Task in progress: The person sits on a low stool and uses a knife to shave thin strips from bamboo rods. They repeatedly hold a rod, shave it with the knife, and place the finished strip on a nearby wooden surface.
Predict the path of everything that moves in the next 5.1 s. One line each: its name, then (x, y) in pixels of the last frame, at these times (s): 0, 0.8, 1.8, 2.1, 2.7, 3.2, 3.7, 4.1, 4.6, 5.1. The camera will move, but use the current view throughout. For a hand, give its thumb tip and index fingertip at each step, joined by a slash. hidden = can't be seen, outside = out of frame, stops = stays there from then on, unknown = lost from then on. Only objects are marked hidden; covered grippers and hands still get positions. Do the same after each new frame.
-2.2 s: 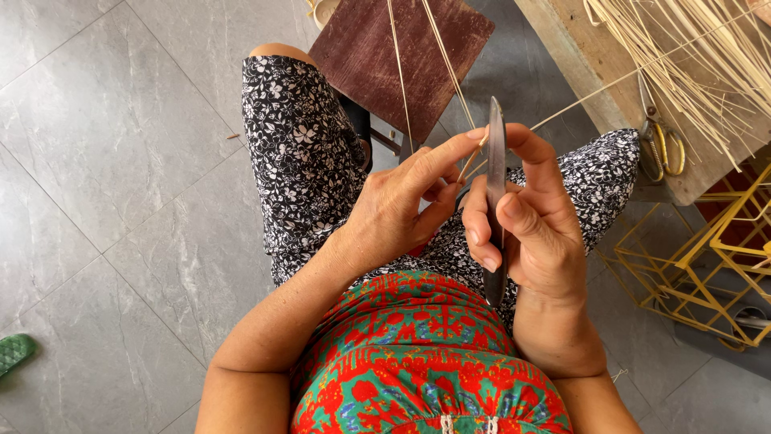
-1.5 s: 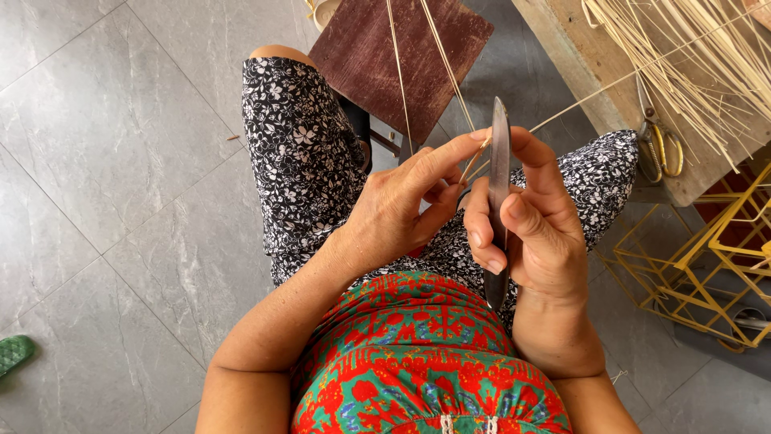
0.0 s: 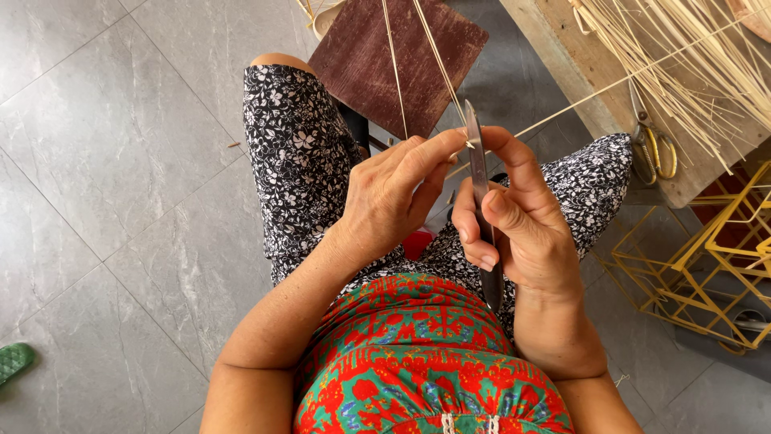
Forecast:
knife with black handle: (481, 199) (470, 205) (455, 213) (460, 219) (446, 227) (441, 205) (447, 182) (476, 187) (532, 186) (489, 172)
long bamboo strip: (602, 90) (586, 97) (590, 87) (589, 88) (581, 90) (562, 93) (549, 95) (544, 74) (562, 111) (547, 183)
short thin bamboo sliver: hidden hidden hidden hidden hidden hidden hidden (282, 141) (298, 144) (293, 147)
left hand: (446, 163)/(458, 128) (447, 147)/(433, 141) (438, 134)/(424, 133) (451, 161)/(447, 103) (431, 156)/(435, 135) (366, 144)/(366, 139) (228, 153)/(222, 118) (211, 131)/(213, 114) (227, 129)/(229, 119) (226, 132)/(153, 104)
right hand: (500, 194)/(481, 127) (489, 200)/(463, 140) (456, 192)/(441, 135) (453, 191)/(448, 132) (441, 202)/(431, 144) (429, 174)/(426, 128) (434, 173)/(439, 126) (485, 169)/(470, 119) (559, 174)/(539, 125) (480, 190)/(497, 130)

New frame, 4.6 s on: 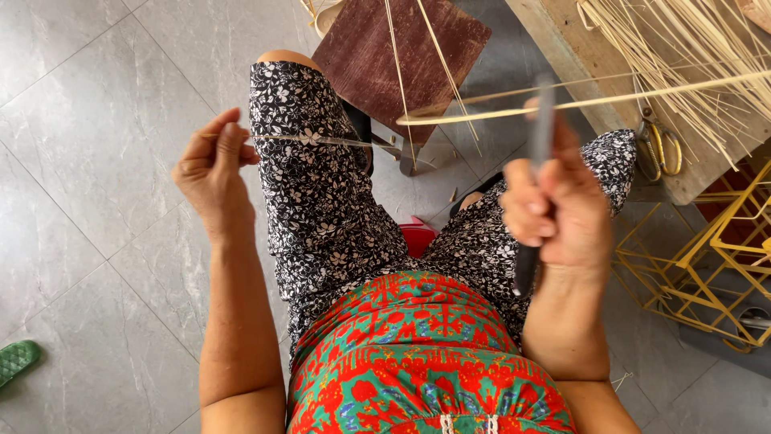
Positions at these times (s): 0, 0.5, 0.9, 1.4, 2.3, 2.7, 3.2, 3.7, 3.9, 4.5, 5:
knife with black handle: (536, 181) (493, 167) (432, 213) (442, 231) (459, 241) (467, 246) (464, 246) (499, 221) (513, 203) (500, 188) (584, 169)
long bamboo strip: (566, 105) (551, 178) (384, 192) (420, 125) (516, 136) (535, 136) (531, 138) (541, 131) (551, 136) (558, 130) (586, 145)
left hand: (231, 126)/(232, 116) (230, 129)/(157, 101) (378, 213)/(383, 231) (367, 231)/(382, 222) (434, 215)/(465, 200) (439, 227)/(468, 211) (437, 232)/(466, 226) (439, 251)/(434, 281) (432, 260)/(419, 286) (425, 238)/(412, 249) (340, 276)/(330, 283)
right hand: (563, 169)/(543, 119) (483, 185)/(501, 124) (412, 216)/(392, 174) (430, 237)/(413, 185) (445, 252)/(442, 203) (452, 255)/(451, 212) (449, 253)/(452, 222) (486, 231)/(485, 200) (496, 210)/(495, 181) (478, 196)/(484, 166) (569, 157)/(575, 139)

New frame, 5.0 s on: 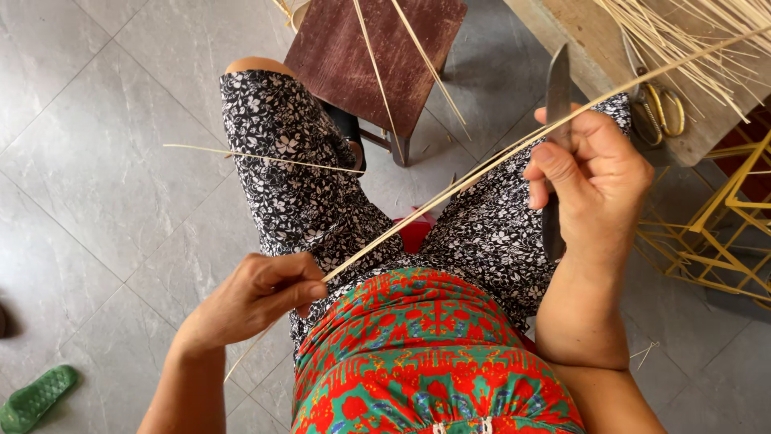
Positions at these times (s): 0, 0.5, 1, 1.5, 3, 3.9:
knife with black handle: (555, 151) (483, 170) (498, 161) (511, 159) (489, 171) (491, 165)
long bamboo strip: (554, 125) (547, 110) (568, 108) (566, 110) (504, 128) (527, 106)
left hand: (321, 286)/(314, 294) (372, 224)/(376, 180) (431, 187)/(439, 180) (375, 222)/(385, 220) (443, 176)/(450, 184) (431, 188)/(438, 193)
right hand: (538, 140)/(544, 120) (462, 179)/(470, 148) (475, 169)/(487, 135) (496, 160)/(507, 129) (473, 179)/(478, 141) (474, 169)/(484, 130)

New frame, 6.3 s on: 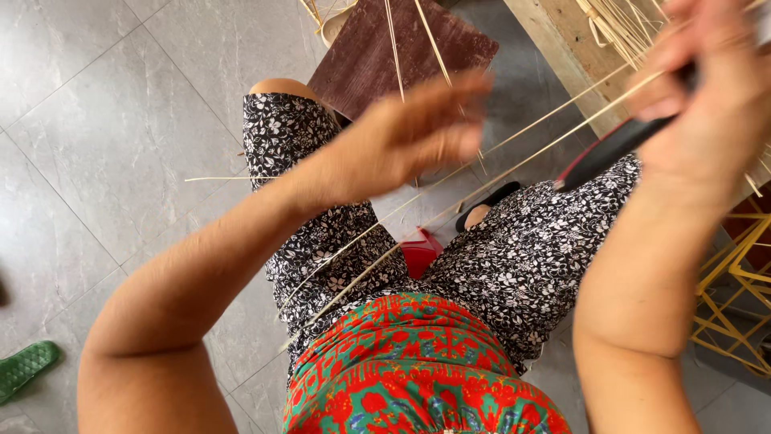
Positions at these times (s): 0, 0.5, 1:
knife with black handle: (638, 130) (759, 114) (636, 72)
long bamboo strip: (554, 142) (584, 153) (583, 119)
long thin bamboo shaving: (482, 154) (413, 52) outside
left hand: (464, 151)/(480, 85) (291, 86)/(314, 99) outside
right hand: (721, 7)/(684, 57) outside (621, 37)/(604, 38)

